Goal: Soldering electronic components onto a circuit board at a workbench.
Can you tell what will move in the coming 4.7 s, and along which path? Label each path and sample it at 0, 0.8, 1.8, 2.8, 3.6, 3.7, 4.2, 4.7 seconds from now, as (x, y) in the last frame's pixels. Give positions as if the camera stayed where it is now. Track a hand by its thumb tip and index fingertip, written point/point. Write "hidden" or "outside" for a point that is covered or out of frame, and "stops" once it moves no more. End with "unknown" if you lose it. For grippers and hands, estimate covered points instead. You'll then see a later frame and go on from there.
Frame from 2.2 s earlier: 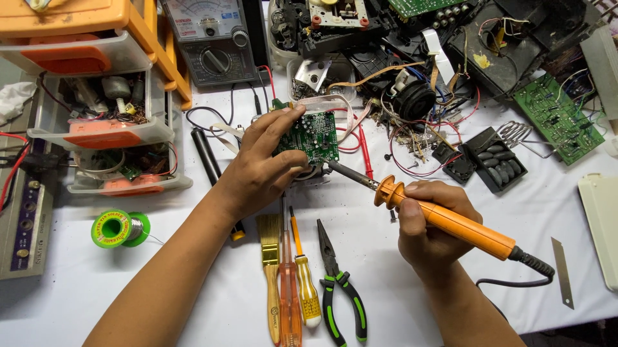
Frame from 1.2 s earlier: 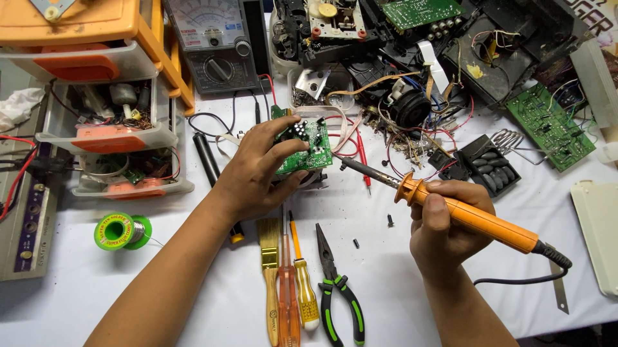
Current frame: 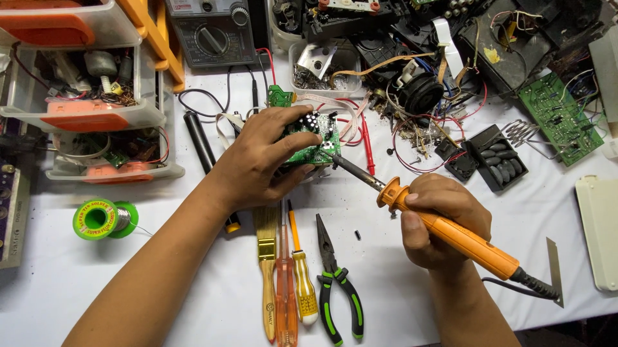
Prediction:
orange soldering iron: (436, 224) (428, 222) (429, 223) (463, 226) (478, 232) (478, 231) (448, 233) (428, 227)
left hand: (311, 164)/(324, 137) (313, 163)/(324, 141) (313, 163)/(319, 140) (314, 164)/(311, 136) (316, 166)/(333, 144) (320, 164)/(326, 134) stops
right hand: (407, 208)/(413, 205) (401, 206)/(407, 204) (401, 206)/(407, 206) (442, 212)/(447, 200) (462, 215)/(467, 207) (461, 215)/(466, 207) (422, 215)/(424, 207) (405, 208)/(409, 202)

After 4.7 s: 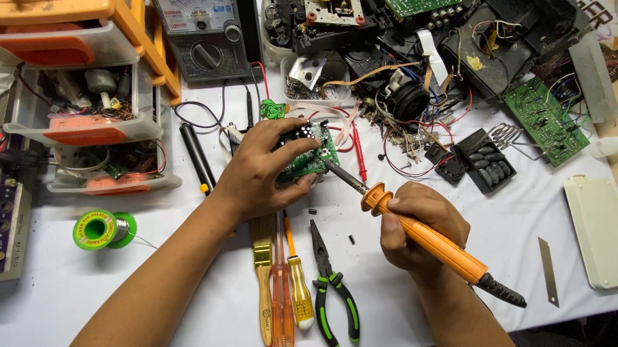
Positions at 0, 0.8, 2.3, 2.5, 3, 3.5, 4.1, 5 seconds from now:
orange soldering iron: (415, 228) (405, 231) (398, 237) (398, 237) (397, 237) (399, 237) (406, 239) (420, 251)
left hand: (314, 174)/(316, 143) (316, 174)/(316, 143) (316, 172)/(312, 142) (317, 173)/(312, 143) (317, 174)/(313, 144) (316, 174)/(313, 145) (316, 174)/(313, 142) (317, 176)/(300, 152)
right hand: (393, 211)/(397, 205) (385, 213)/(389, 207) (377, 218)/(383, 214) (377, 215)/(383, 213) (376, 218)/(380, 214) (379, 217)/(385, 213) (385, 218)/(391, 212) (400, 229)/(405, 224)

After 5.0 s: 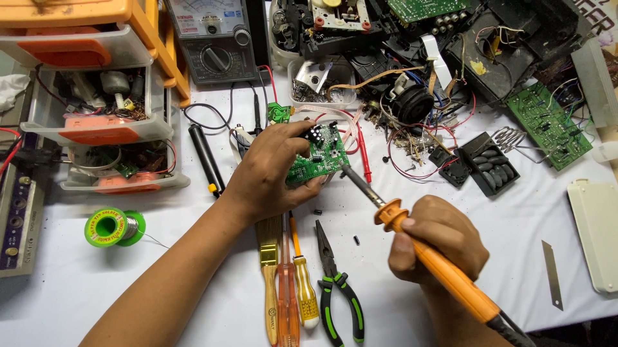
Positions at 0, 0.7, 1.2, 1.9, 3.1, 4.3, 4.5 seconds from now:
orange soldering iron: (425, 251) (473, 233) (500, 192) (536, 135) (489, 199) (463, 226) (455, 229)
small green circuit board: (317, 154) (318, 147) (305, 145) (301, 154) (304, 157) (309, 153) (309, 153)
left hand: (323, 177)/(307, 153) (314, 170)/(319, 152) (303, 171)/(304, 135) (310, 177)/(304, 111) (320, 177)/(314, 142) (324, 185)/(311, 154) (323, 184)/(317, 149)
right hand: (405, 229)/(410, 225) (457, 215)/(464, 207) (492, 180)/(490, 174) (527, 124)/(537, 104) (475, 185)/(480, 180) (444, 211)/(448, 206) (436, 214)/(440, 209)

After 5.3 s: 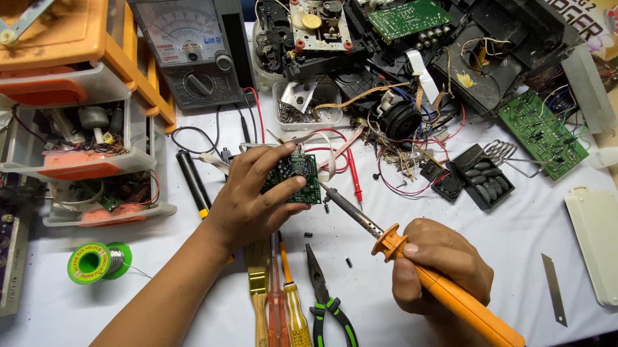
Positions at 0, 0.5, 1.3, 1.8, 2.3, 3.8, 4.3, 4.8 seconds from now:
orange soldering iron: (430, 278) (426, 276) (423, 276) (422, 277) (421, 277) (423, 278) (435, 265) (445, 266)
left hand: (308, 204)/(301, 181) (309, 206)/(301, 183) (309, 207)/(304, 183) (309, 207)/(302, 184) (308, 207)/(302, 185) (309, 208)/(303, 187) (309, 209)/(305, 187) (309, 199)/(309, 198)
right hand: (404, 260)/(412, 252) (402, 255)/(408, 250) (397, 258)/(406, 252) (398, 260)/(405, 253) (397, 259)/(405, 251) (401, 256)/(406, 251) (410, 246)/(415, 239) (420, 245)/(425, 238)

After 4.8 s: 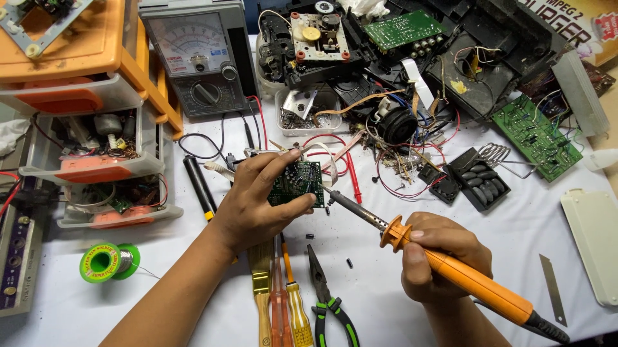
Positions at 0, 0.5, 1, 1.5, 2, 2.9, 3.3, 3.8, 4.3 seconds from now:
orange soldering iron: (440, 263) (434, 258) (437, 260) (434, 254) stops
left hand: (310, 201)/(310, 199) (312, 210)/(291, 199) (312, 209)/(287, 198) (312, 206)/(303, 193) (308, 200)/(315, 198) (311, 203)/(312, 199) (312, 203)/(312, 199) (312, 209)/(306, 199) (313, 213)/(298, 195)

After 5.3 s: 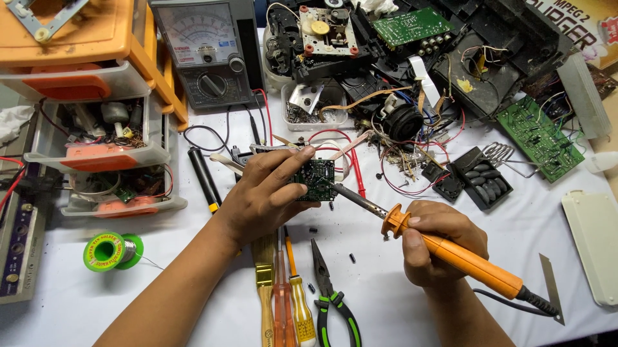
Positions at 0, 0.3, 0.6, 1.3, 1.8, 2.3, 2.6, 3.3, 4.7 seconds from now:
orange soldering iron: (436, 246) (435, 245) (445, 245) (463, 238) (441, 242) (438, 238) stops
small green circuit board: (309, 180) (310, 180) (308, 180) (304, 173) (307, 181) (310, 186) (311, 188) stops
left hand: (319, 202)/(300, 190) (318, 200)/(301, 191) (319, 203)/(303, 183) (316, 201)/(299, 163) (319, 212)/(309, 170) (317, 216)/(312, 173) (318, 217)/(314, 174) (320, 215)/(323, 178) (321, 218)/(311, 197)
right hand: (413, 228)/(417, 222) (413, 228)/(417, 221) (423, 229)/(427, 223) (442, 223)/(444, 218) (417, 225)/(422, 219) (411, 221)/(418, 215) (410, 218)/(416, 215) (409, 213)/(415, 213) (411, 219)/(416, 216)

